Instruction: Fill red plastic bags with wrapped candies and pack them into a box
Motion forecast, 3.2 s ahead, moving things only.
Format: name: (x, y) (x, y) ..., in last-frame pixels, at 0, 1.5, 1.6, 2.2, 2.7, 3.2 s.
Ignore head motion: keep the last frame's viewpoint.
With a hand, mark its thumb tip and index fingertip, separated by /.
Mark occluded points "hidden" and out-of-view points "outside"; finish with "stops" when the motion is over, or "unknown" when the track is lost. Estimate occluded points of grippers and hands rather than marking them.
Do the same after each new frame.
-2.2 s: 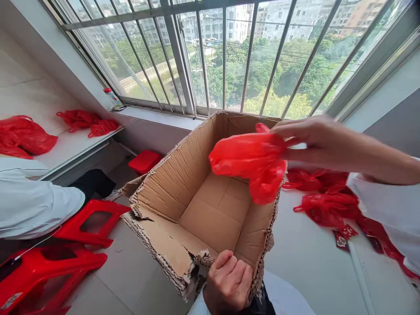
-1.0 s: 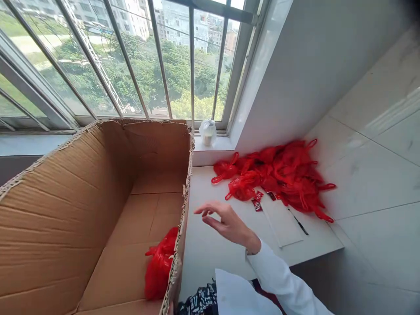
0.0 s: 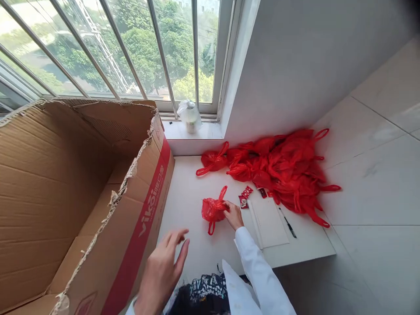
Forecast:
red plastic bag of candies: (213, 210) (207, 214) (206, 212) (208, 210) (207, 213) (204, 214)
right hand: (219, 208)/(220, 206) (215, 207)/(215, 206) (217, 207)/(218, 205) (221, 208)/(222, 210) (233, 216)/(233, 204) (216, 216)/(209, 216)

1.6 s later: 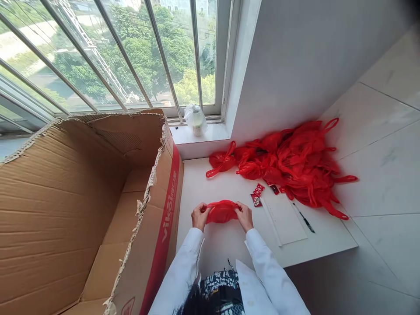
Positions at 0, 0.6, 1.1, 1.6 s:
left hand: (212, 205)/(210, 204) (212, 200)/(209, 197) (203, 200)/(201, 199) (208, 213)/(212, 217)
right hand: (232, 205)/(232, 204) (236, 206)/(237, 208) (250, 213)/(249, 201) (233, 215)/(226, 215)

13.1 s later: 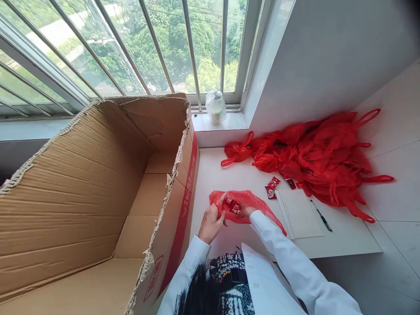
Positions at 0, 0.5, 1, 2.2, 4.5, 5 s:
red plastic bag of candies: (239, 207) (240, 207) (235, 206) (231, 199) hidden hidden
left hand: (224, 211)/(226, 194) (227, 213)/(231, 196) (223, 214)/(228, 208) (214, 201)/(211, 193) unknown

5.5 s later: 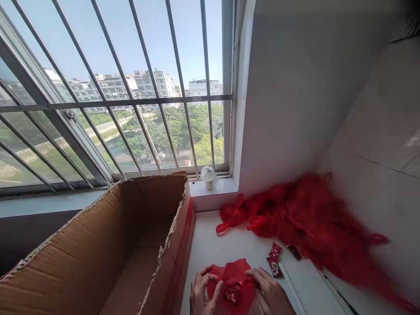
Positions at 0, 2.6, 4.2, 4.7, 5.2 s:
red plastic bag of candies: (231, 285) (244, 314) (248, 314) (250, 311) outside
left hand: (221, 281)/(218, 286) (226, 306)/(226, 303) (225, 303)/(225, 297) (225, 303)/(226, 297) (222, 302)/(224, 297)

